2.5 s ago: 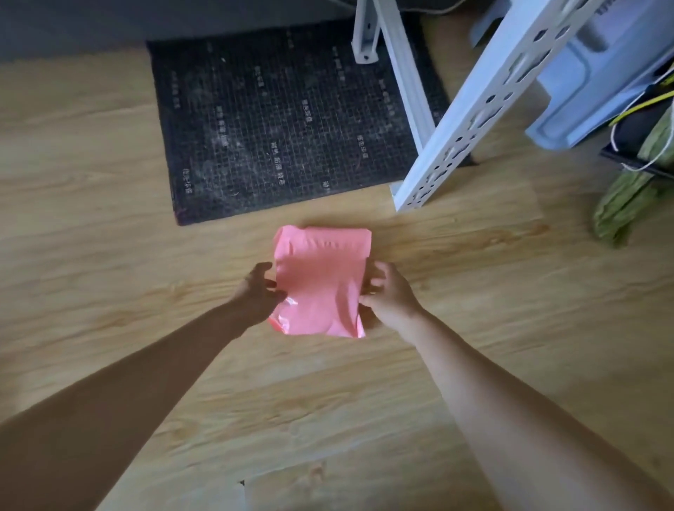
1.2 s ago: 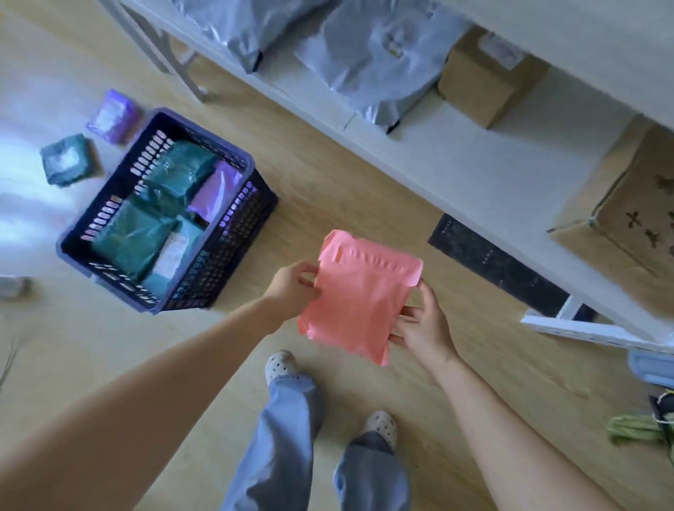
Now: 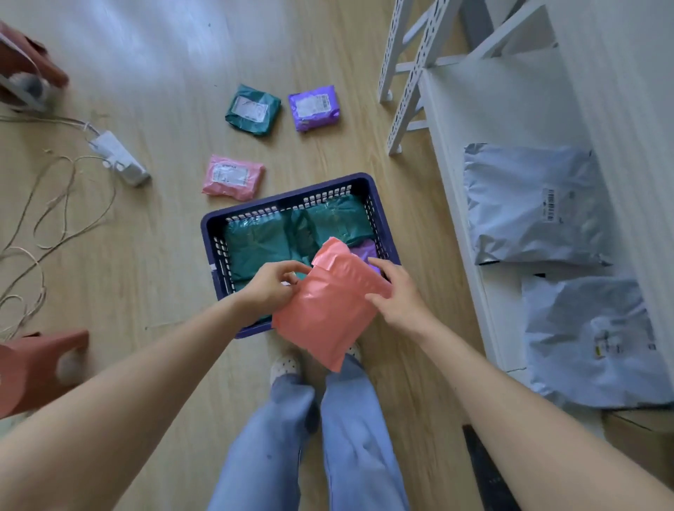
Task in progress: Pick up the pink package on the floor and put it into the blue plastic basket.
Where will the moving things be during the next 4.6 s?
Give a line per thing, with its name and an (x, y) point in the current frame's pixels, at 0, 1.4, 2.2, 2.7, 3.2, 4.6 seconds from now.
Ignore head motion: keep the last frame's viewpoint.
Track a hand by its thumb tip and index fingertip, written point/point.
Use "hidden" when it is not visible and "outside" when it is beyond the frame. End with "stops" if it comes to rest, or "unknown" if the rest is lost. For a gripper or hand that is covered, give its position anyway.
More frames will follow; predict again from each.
plain pink package: (330, 303) (343, 273) (335, 273) stops
left hand: (292, 284)/(316, 275) (316, 284)/(334, 263) (322, 294)/(338, 281) (285, 268)/(295, 237) (228, 254)/(236, 197) outside
right hand: (366, 295)/(369, 259) (371, 265)/(366, 257) (347, 283)/(329, 265) (331, 263)/(319, 231) (292, 260)/(292, 209) (64, 87)/(118, 74)

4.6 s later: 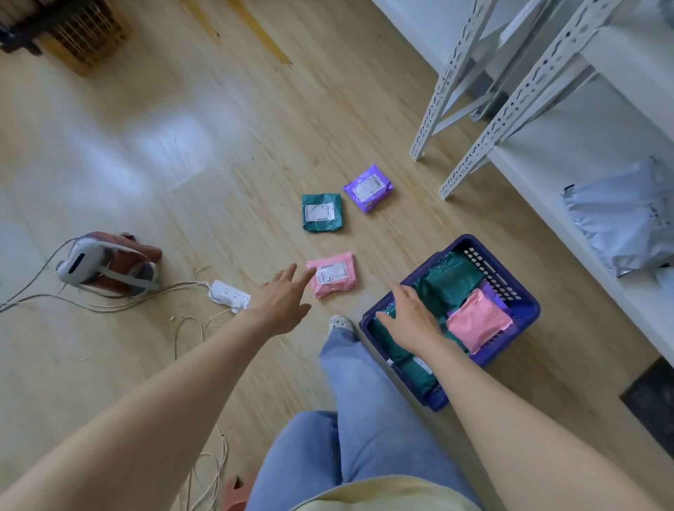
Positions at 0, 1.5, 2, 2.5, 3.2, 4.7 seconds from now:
pink package with white label: (333, 274) (330, 273) (328, 274) (334, 262) (394, 285) (412, 352)
left hand: (310, 300)/(313, 259) (317, 278)/(312, 275) (314, 281)/(315, 280) (320, 258)/(317, 250) (383, 260)/(388, 252) (398, 330)/(403, 319)
right hand: (380, 309)/(390, 280) (352, 273)/(355, 262) (352, 273)/(356, 262) (358, 266)/(363, 256) (416, 307)/(437, 296) (414, 365)/(438, 363)

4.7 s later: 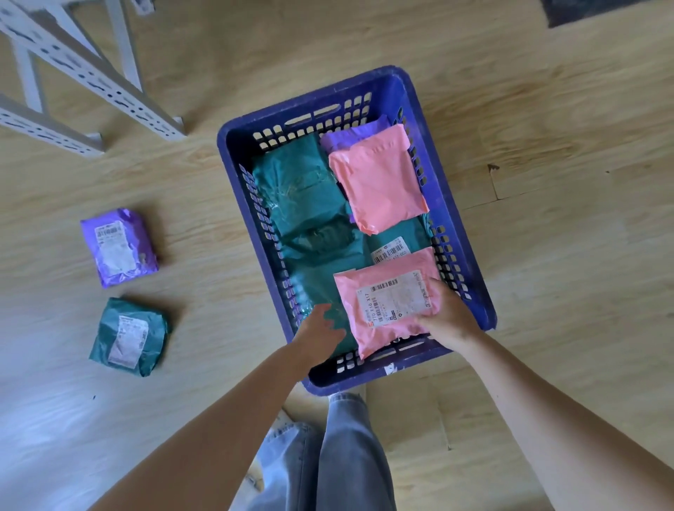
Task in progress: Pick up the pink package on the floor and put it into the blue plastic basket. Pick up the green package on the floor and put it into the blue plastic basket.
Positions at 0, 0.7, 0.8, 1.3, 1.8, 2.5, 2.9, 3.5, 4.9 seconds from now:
small green package with white label: (130, 336) (130, 336) (130, 336) (130, 336) (130, 336) (131, 337) (113, 330) (25, 258) (302, 180)
left hand: (343, 333)/(332, 307) (16, 447)/(24, 391) outside outside (9, 412)/(7, 397) (112, 365)/(96, 354) (93, 357)/(75, 339) outside (287, 130)/(310, 117)
right hand: (412, 324)/(422, 277) (156, 354)/(181, 268) (92, 375)/(114, 283) outside (46, 350)/(42, 315) (139, 313)/(114, 298) (126, 307)/(103, 289) (65, 238)/(34, 201) (331, 209)/(350, 175)

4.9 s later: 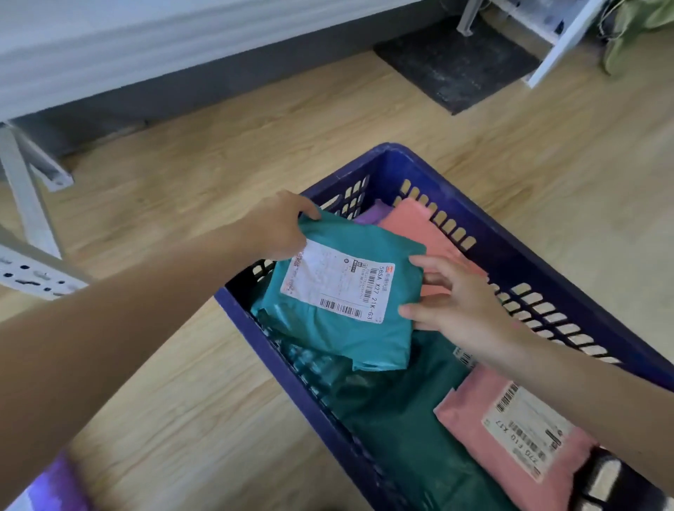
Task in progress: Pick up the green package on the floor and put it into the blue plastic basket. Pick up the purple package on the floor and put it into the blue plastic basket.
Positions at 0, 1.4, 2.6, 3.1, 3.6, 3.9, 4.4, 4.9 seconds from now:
small green package with white label: (342, 289) (334, 314) stops
purple package with white label: (51, 490) (51, 490) outside (62, 449) (88, 338) (194, 287) (401, 316) (443, 366)
left hand: (298, 234)/(320, 213) outside outside outside outside (78, 289)/(106, 251) (366, 296)/(370, 257) (433, 338)/(428, 323)
right hand: (401, 312)/(404, 259) (76, 390)/(87, 319) outside/(57, 457) (58, 465)/(67, 406) (58, 359)/(85, 281) (190, 306)/(221, 226) (477, 350)/(495, 288) (522, 388)/(524, 361)

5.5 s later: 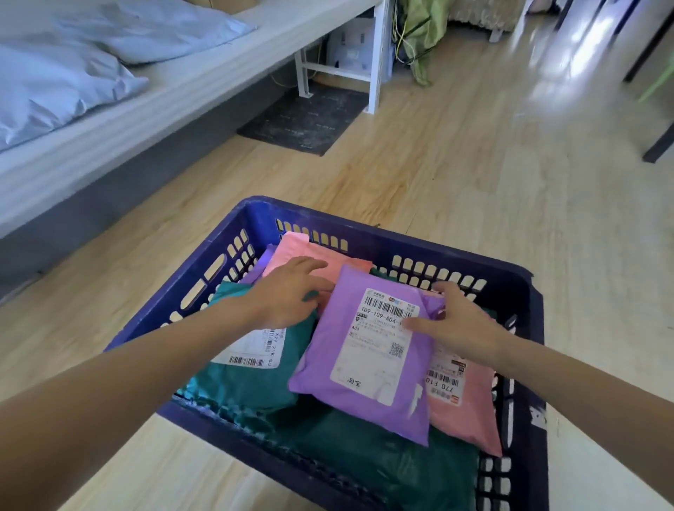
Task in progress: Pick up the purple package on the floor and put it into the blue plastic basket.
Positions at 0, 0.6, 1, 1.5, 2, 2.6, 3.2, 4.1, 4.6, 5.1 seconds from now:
plain pink package: (314, 259) (308, 264) (281, 261) (278, 261) (280, 255) (277, 255) (283, 265) stops
pink package with white label: (459, 390) (459, 390) (459, 390) (459, 390) (459, 390) (459, 390) (459, 390) (444, 331) (440, 331) (433, 341)
small green package with white label: (253, 350) (253, 350) (253, 350) (253, 350) (253, 350) (253, 350) (253, 350) (253, 350) (253, 350) (236, 345)
purple package with white label: (371, 350) (378, 347) (370, 338) (364, 314) (359, 302) (348, 299) (350, 313) (358, 313) (361, 313) (349, 310)
left hand: (320, 292)/(339, 285) (338, 314)/(353, 300) (323, 306)/(322, 301) (314, 305)/(312, 306) (314, 292)/(313, 288) (322, 298)/(314, 287) (321, 347)/(343, 265) (389, 331)/(397, 296) (371, 339)/(384, 296) (240, 324)/(244, 285)
right hand: (401, 321)/(424, 289) (339, 371)/(337, 311) (328, 377)/(333, 318) (337, 359)/(339, 302) (338, 338)/(344, 292) (320, 327)/(333, 284) (343, 310)/(373, 270) (383, 373)/(402, 315) (375, 388)/(398, 312) (280, 358)/(269, 359)

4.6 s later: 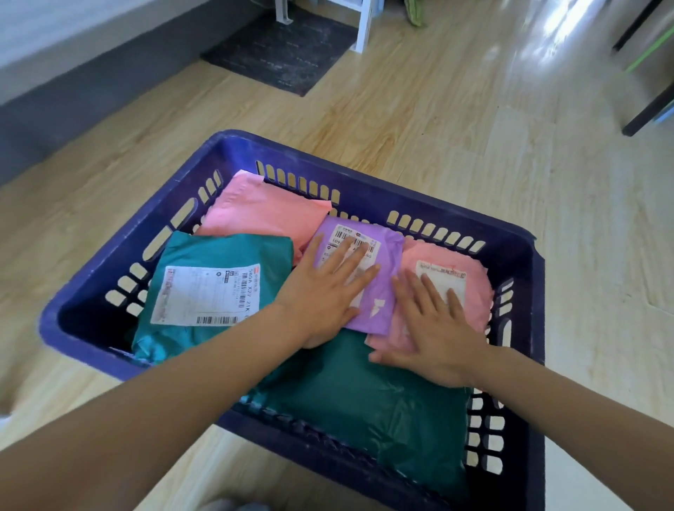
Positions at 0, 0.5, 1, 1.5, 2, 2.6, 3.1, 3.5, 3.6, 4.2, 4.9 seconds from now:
small green package with white label: (211, 295) (192, 310) (195, 318) (184, 314) (193, 313) (206, 314) (207, 315) (208, 311) (207, 311) (200, 305) (202, 307)
purple package with white label: (355, 272) (345, 268) (345, 268) (345, 268) (351, 261) (346, 261) (351, 272) stops
left hand: (365, 300)/(380, 255) (216, 280)/(220, 235) (253, 311)/(252, 252) (283, 336)/(259, 252) (279, 338)/(287, 259) (278, 333)/(267, 261) (259, 381)/(274, 274) (279, 330)/(305, 276) (279, 318)/(311, 280) (308, 383)/(322, 290) (302, 391)/(303, 305)
right hand: (369, 351)/(393, 272) (265, 319)/(251, 320) (287, 299)/(275, 262) (267, 295)/(262, 259) (322, 306)/(313, 259) (296, 288)/(294, 254) (279, 362)/(266, 312) (301, 396)/(301, 389) (297, 389)/(294, 391) (335, 326)/(345, 292) (334, 343)/(341, 296)

